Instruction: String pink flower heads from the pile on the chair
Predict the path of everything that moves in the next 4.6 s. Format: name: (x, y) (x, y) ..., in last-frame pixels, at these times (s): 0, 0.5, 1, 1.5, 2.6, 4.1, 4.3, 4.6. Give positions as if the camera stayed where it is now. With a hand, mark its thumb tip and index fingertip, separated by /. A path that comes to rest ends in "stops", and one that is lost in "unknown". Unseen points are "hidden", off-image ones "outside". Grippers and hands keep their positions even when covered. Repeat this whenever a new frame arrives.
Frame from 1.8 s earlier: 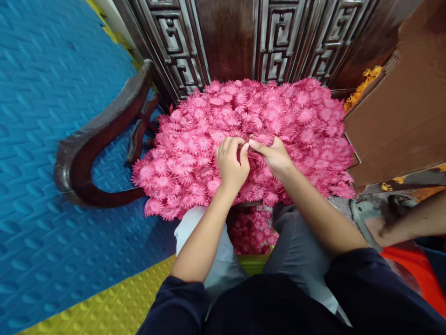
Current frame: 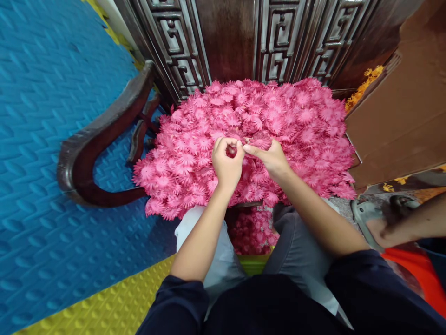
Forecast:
stack of pink flower heads: (256, 146) (265, 137) (261, 136) (257, 143) (255, 152) (259, 141) (264, 138) (263, 139)
left hand: (239, 143)/(239, 148) (233, 140)/(233, 147) (216, 137)/(218, 146) (234, 141)/(235, 146) (235, 142)/(237, 144) (232, 135)/(230, 138) (257, 147)/(245, 142) (246, 143)/(244, 144)
right hand: (243, 149)/(248, 141) (247, 140)/(257, 139) (249, 141)/(252, 137) (238, 148)/(246, 142) (246, 148)/(250, 146) (245, 144)/(250, 136) (250, 141)/(257, 138) (249, 140)/(259, 137)

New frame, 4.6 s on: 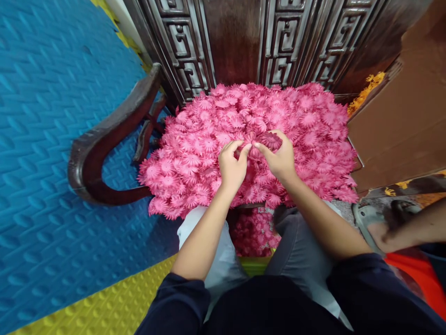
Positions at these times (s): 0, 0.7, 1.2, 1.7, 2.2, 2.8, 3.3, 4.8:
stack of pink flower heads: (268, 141) (270, 137) (272, 134) (264, 144) (261, 148) (265, 143) (263, 147) (260, 149)
left hand: (251, 145)/(249, 146) (252, 148)/(255, 150) (244, 140)/(245, 144) (231, 137)/(232, 141) (243, 143)/(240, 144) (238, 139)/(236, 141) (247, 145)/(244, 148) (242, 147)/(240, 149)
right hand: (254, 142)/(264, 139) (258, 137)/(264, 131) (258, 134)/(262, 128) (251, 145)/(256, 135) (250, 149)/(254, 144) (250, 145)/(257, 141) (253, 150)/(256, 145) (252, 152)/(253, 147)

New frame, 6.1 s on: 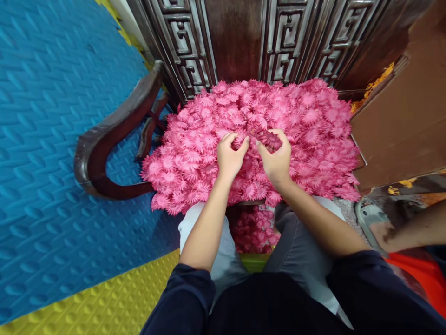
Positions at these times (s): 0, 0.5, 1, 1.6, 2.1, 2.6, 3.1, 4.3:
stack of pink flower heads: (269, 140) (264, 143) (267, 141) (266, 139) (259, 139) (268, 138) (268, 145) (271, 138)
left hand: (248, 138)/(241, 147) (242, 142)/(241, 145) (250, 144)/(249, 144) (245, 141)/(243, 150) (240, 141)/(239, 147) (250, 141)/(248, 143) (253, 145)/(252, 145) (249, 143)/(249, 146)
right hand: (258, 141)/(265, 136) (249, 146)/(256, 143) (255, 142)/(262, 139) (252, 140)/(261, 139) (249, 144)/(253, 137) (256, 143)/(264, 137) (261, 148)/(260, 142) (251, 146)/(263, 140)

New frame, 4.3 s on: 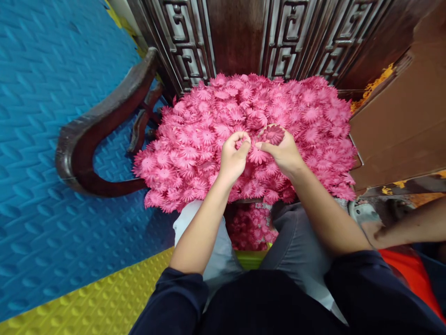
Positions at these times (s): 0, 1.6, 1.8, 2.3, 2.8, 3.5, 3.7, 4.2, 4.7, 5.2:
stack of pink flower heads: (272, 136) (267, 141) (269, 139) (266, 137) (271, 143) (275, 134) (276, 134) (280, 137) (270, 145) (273, 143)
right hand: (252, 143)/(264, 137) (251, 145)/(260, 136) (255, 142)/(263, 135) (257, 141)/(262, 134) (261, 144)/(266, 138) (262, 134)/(271, 129) (259, 137)/(268, 132) (268, 139)/(274, 132) (262, 136)/(272, 137) (262, 149)/(266, 140)

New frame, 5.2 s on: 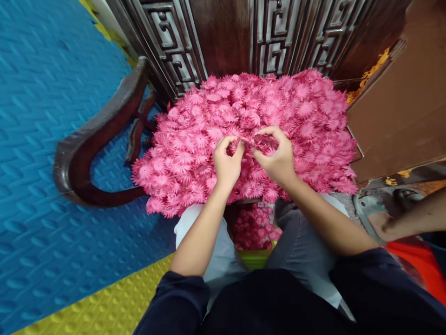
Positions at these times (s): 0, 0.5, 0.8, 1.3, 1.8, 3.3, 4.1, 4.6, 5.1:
pink flower head: hidden hidden hidden hidden hidden (226, 144) (233, 149) (229, 144) (236, 148)
left hand: (241, 142)/(241, 144) (248, 146)/(247, 144) (247, 146)/(246, 146) (241, 143)/(241, 144) (234, 134)/(234, 137) (235, 139)/(229, 144) (240, 146)/(236, 150) (239, 136)/(233, 141) (246, 142)/(239, 149)
right hand: (255, 149)/(257, 139) (248, 144)/(255, 137) (251, 144)/(258, 137) (249, 143)/(252, 137) (246, 137)/(253, 132) unknown

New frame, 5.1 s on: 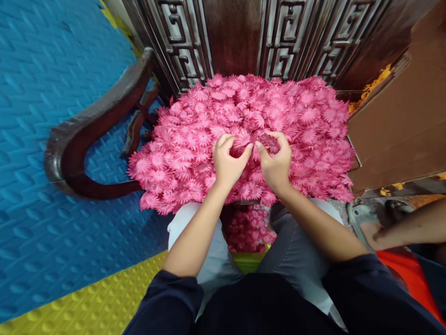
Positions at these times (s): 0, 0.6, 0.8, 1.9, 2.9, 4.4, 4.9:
stack of pink flower heads: (268, 142) (266, 142) (267, 142) (265, 151) (290, 139) (263, 147) (266, 153)
left hand: (249, 144)/(241, 149) (249, 146)/(245, 147) (246, 143)/(239, 147) (256, 148)/(251, 142) (259, 142)/(257, 138) (265, 148)/(260, 143) (263, 147)/(264, 148)
right hand: (258, 142)/(264, 137) (256, 142)/(263, 138) (255, 142)/(263, 137) (256, 140)/(262, 140) (287, 120)/(288, 132) (262, 143)/(264, 142) (265, 150)/(265, 148)

